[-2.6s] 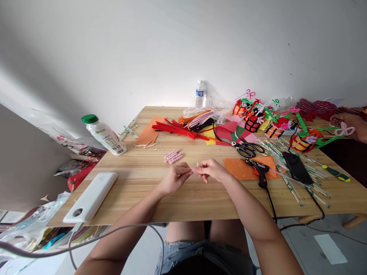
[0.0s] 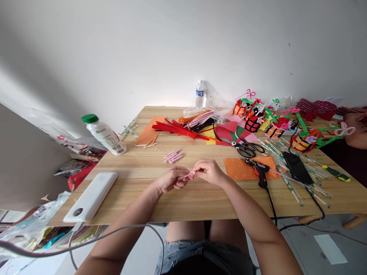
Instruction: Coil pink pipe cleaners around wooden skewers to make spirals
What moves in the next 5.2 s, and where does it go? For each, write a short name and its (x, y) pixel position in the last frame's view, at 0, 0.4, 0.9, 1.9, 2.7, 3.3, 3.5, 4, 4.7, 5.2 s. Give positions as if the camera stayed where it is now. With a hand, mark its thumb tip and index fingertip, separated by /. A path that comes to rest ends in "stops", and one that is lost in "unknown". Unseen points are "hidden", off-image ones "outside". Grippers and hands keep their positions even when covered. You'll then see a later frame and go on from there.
pink pipe cleaner coiled on a short skewer: (191, 174) (194, 172) (195, 172) (193, 169) (192, 167) (192, 165) (192, 166) (192, 165) (190, 166) (177, 162)
left hand: (190, 173)/(191, 179) (194, 174)/(194, 179) (192, 174)/(196, 174) (190, 172)/(195, 171) (191, 168)/(193, 172) (189, 165)/(190, 166) (189, 166)/(192, 170) (191, 169)/(195, 170) (189, 167)/(189, 169) (177, 164)/(174, 153)
right hand: (191, 173)/(193, 176) (192, 173)/(198, 176) (194, 172)/(200, 176) (193, 170)/(196, 174) (194, 166)/(196, 170) (194, 164)/(193, 163) (195, 165)/(192, 165) (193, 165)/(192, 167) (193, 164)/(193, 168) (194, 167)/(193, 171)

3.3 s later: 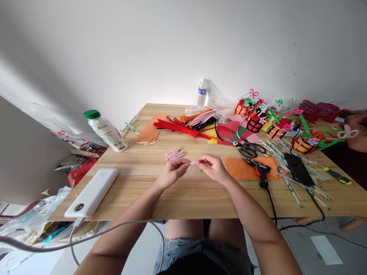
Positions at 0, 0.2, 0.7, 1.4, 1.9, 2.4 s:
pink pipe cleaner coiled on a short skewer: (193, 163) (193, 164) (193, 164) (191, 165) (178, 160) (178, 159)
left hand: (190, 164)/(192, 165) (191, 164)/(193, 168) (193, 167)/(196, 168) (190, 166)/(190, 168) (178, 162)/(175, 152) (177, 160)/(174, 157)
right hand: (196, 163)/(194, 162) (196, 164)/(194, 164) (195, 164)/(194, 166) (194, 163)/(194, 166) (195, 166)/(194, 169) (195, 168)/(193, 172)

